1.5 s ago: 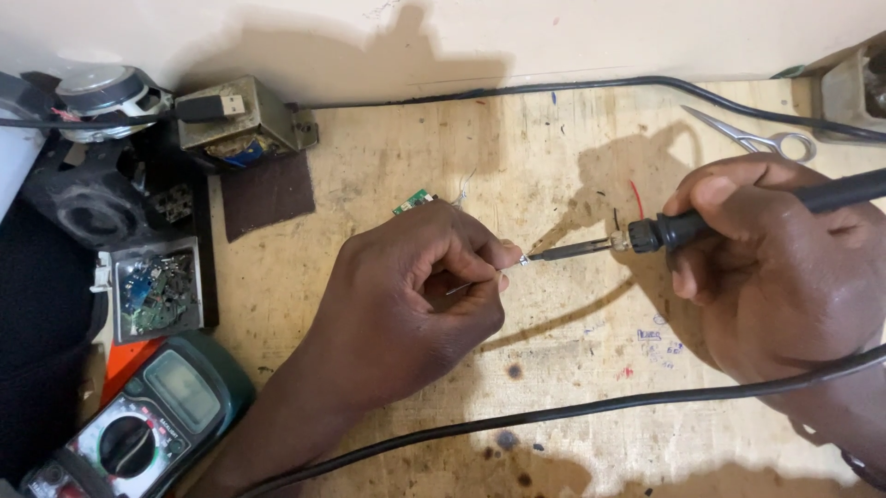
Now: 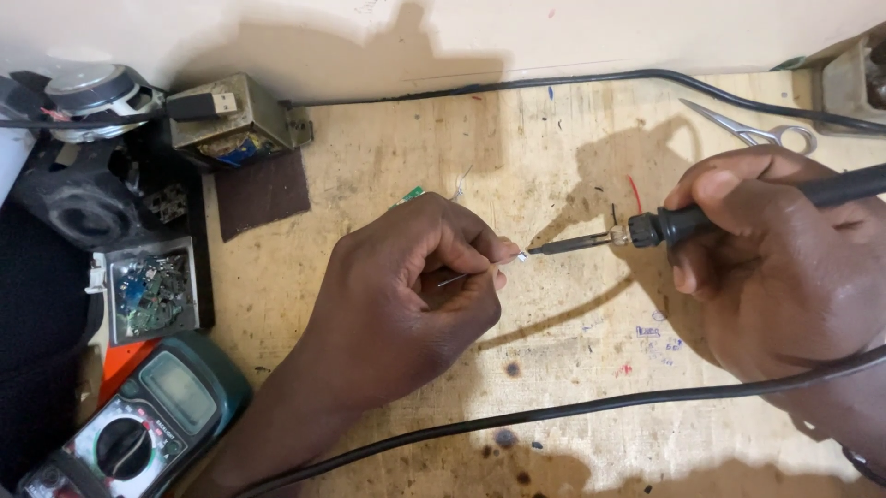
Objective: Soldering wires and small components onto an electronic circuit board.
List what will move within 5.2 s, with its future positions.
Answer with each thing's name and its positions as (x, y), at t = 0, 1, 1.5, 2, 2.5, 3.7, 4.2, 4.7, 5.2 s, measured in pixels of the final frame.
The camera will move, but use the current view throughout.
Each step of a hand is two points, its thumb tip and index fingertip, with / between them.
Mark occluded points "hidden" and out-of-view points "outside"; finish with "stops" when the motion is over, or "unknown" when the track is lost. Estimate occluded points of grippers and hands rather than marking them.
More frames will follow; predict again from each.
black soldering iron: (713, 217) (749, 203) (753, 230) (750, 261) (763, 257) (705, 238) (710, 242) (711, 246) (740, 241)
piece of solder wire: (473, 271) (360, 137) (355, 157) (349, 176) stops
left hand: (493, 274)/(471, 284) (386, 150)/(372, 156) (422, 221)/(444, 180) (510, 266)/(556, 241) (536, 266)/(518, 224) (443, 185)/(507, 154) (450, 191)/(481, 183) (446, 196)/(492, 180) (487, 186)/(497, 198)
right hand: (713, 178)/(697, 203) (787, 181)/(752, 177) (713, 265)/(703, 211) (684, 266)/(675, 223) (689, 272)/(695, 213) (628, 280)/(622, 223) (618, 280)/(625, 231) (622, 288)/(622, 232) (625, 279)/(644, 220)

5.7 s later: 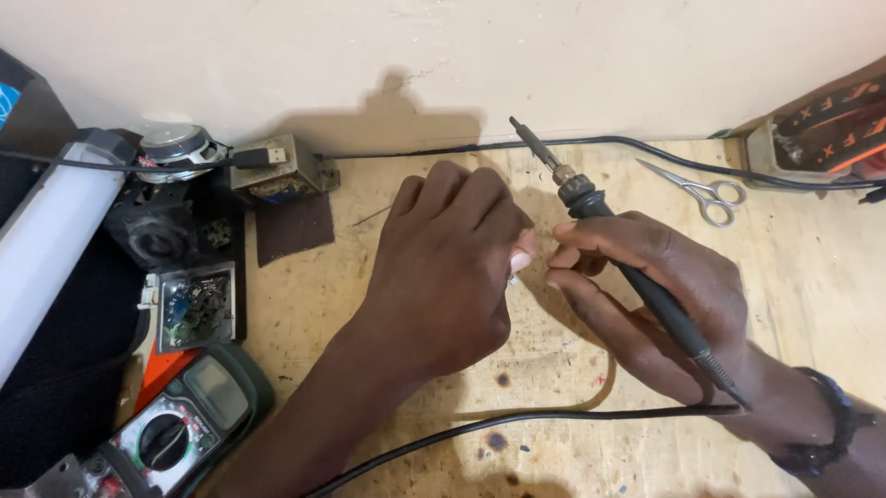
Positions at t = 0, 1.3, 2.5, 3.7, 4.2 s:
black soldering iron: (626, 257) (615, 264) (605, 253) (641, 220) (678, 188)
left hand: (489, 273)/(509, 239) (490, 266)/(492, 274) (497, 276)/(504, 284) (474, 276)/(478, 291) (473, 276)/(473, 290)
right hand: (554, 280)/(566, 231) (554, 286)/(558, 251) (551, 284)/(554, 239) (656, 254)/(610, 163) (691, 210)/(697, 174)

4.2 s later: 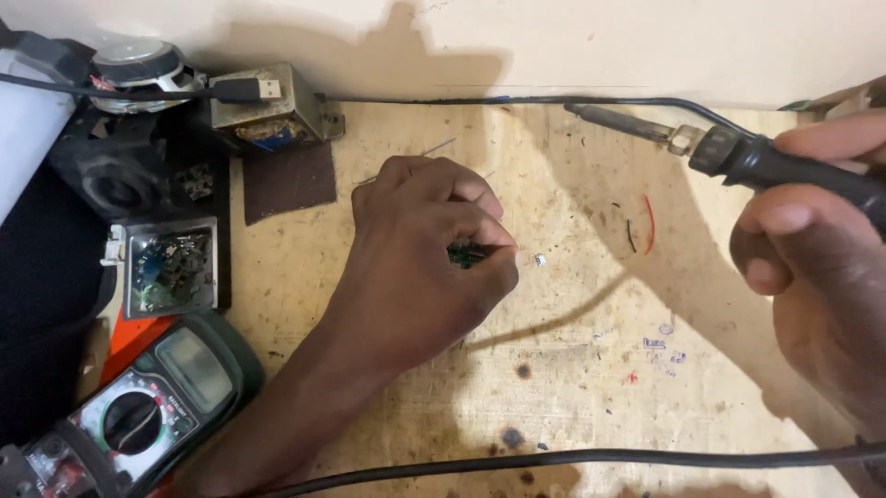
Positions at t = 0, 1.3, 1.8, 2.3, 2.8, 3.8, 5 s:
black soldering iron: (768, 166) (754, 265) (768, 264) (758, 260) (754, 265) (750, 264) (739, 269)
left hand: (504, 255)/(501, 271) (516, 270)/(503, 298) (512, 258)/(504, 285) (516, 262)/(515, 284) (520, 271)/(516, 298) (520, 275)/(506, 296) (517, 275)/(502, 297)
right hand: (792, 195)/(789, 151) (699, 250)/(708, 236) (715, 243)/(722, 237) (708, 240)/(720, 237) (711, 249)/(716, 239) (704, 250)/(710, 237) (694, 257)/(699, 248)

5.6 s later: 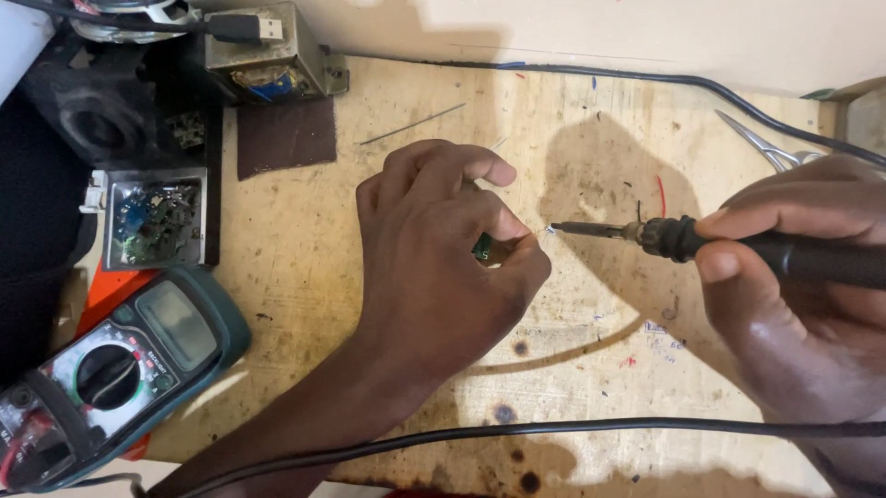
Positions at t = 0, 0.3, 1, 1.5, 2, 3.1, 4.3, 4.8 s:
black soldering iron: (748, 250) (749, 252) (747, 251) (748, 263) (745, 275) (730, 297) (736, 293) (730, 297)
right hand: (703, 242)/(707, 230) (703, 234)/(703, 232) (708, 250)/(717, 229) (702, 262)/(705, 235) (691, 278)/(698, 255) (683, 303)/(676, 292) (697, 284)/(693, 299) (682, 297)/(675, 297)

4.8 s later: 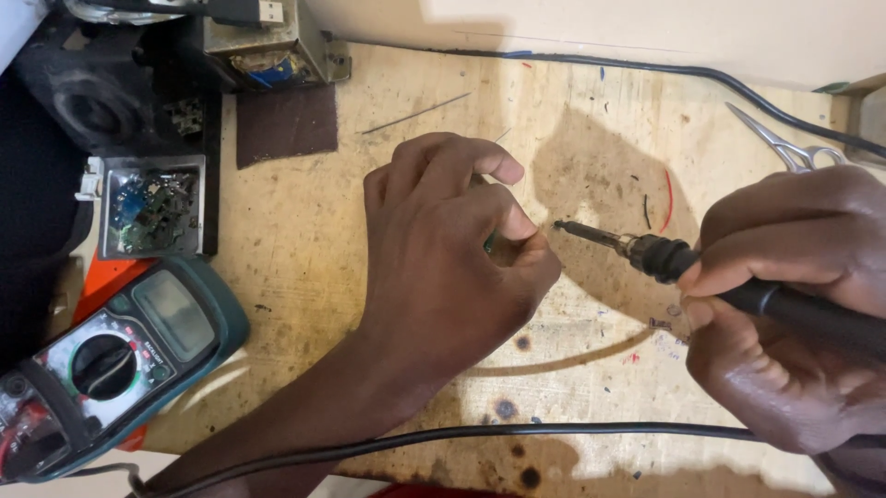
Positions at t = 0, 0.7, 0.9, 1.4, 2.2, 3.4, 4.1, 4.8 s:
black soldering iron: (743, 290) (740, 291) (764, 282) (774, 252) (787, 272) (758, 287) (753, 289) (745, 292)
left hand: (524, 247)/(513, 254) (526, 247)/(509, 260) (522, 244)/(505, 259) (533, 254)/(518, 268) (531, 244)/(505, 269) (538, 251)/(515, 279) stops
right hand: (693, 291)/(686, 290) (697, 292)/(685, 281) (722, 276)/(723, 277) (754, 257)/(754, 251) (749, 276)/(746, 261) (715, 291)/(709, 290) (715, 296)/(705, 294) (716, 292)/(696, 296)

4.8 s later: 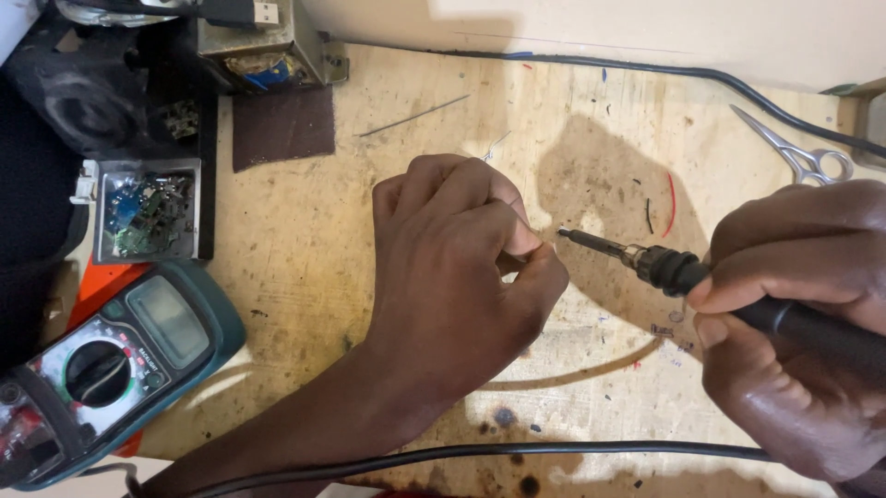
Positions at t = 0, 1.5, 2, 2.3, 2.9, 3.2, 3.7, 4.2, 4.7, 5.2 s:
black soldering iron: (748, 303) (763, 253) (802, 239) (807, 241) (812, 247) (819, 234) (877, 206) hidden hidden hidden
tiny silver connector: (562, 231) (571, 226) (633, 250) (646, 258) (655, 263) (625, 252) (591, 238) hidden hidden hidden
short thin wire lead: (550, 238) (560, 226) (618, 254) (632, 259) (640, 256) hidden hidden hidden hidden hidden
left hand: (539, 261)/(516, 284) (536, 254)/(520, 267) (582, 271)/(584, 266) (594, 271)/(598, 270) (608, 260)/(605, 260) (573, 218)/(573, 225) (573, 218)/(572, 214) (334, 142)/(343, 157) (351, 105)/(364, 121) (298, 94)/(309, 77)
right hand: (718, 303)/(697, 306) (760, 288)/(728, 220) (643, 274)/(690, 220) (641, 277)/(706, 226) (647, 292)/(707, 244) (663, 265)/(710, 202) (762, 200)/(726, 139) outside (134, 165)/(19, 76) (391, 114)/(407, 135)

